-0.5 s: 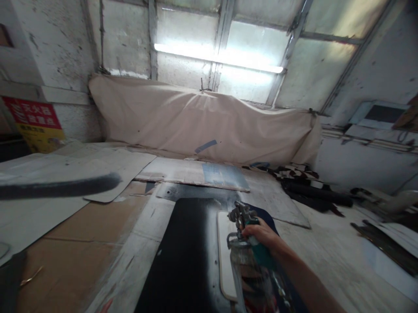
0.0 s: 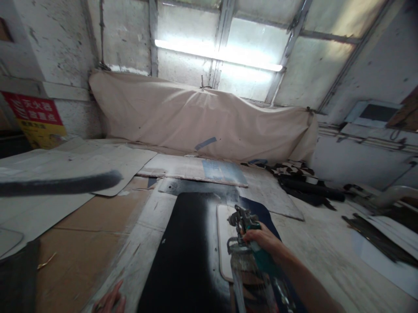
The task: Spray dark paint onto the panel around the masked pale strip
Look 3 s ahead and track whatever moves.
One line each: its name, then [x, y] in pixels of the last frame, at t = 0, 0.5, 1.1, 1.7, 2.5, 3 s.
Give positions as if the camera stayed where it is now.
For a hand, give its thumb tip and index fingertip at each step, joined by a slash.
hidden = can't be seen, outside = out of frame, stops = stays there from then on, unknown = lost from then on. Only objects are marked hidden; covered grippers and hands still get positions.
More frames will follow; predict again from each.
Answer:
metal spray gun with teal handle and paint cup: [248, 248] [251, 264] [254, 274] [262, 311] outside outside
right hand: [247, 238]/[245, 235] [250, 255]/[248, 252] [254, 267]/[252, 264] [264, 309]/[262, 302] outside outside

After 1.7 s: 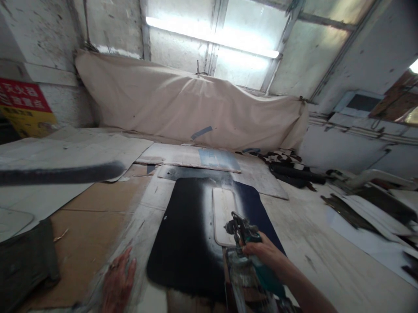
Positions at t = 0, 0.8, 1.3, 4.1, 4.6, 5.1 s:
metal spray gun with teal handle and paint cup: [246, 255] [253, 284] [267, 288] [99, 234] [111, 225] [118, 229]
left hand: [132, 261]/[132, 249] [133, 261]/[134, 250] [133, 261]/[134, 249] [9, 312]/[17, 293] unknown
right hand: [247, 250]/[246, 247] [259, 287]/[255, 278] [270, 289]/[266, 280] [69, 249]/[93, 218] [80, 270]/[117, 211] [220, 282]/[210, 269]

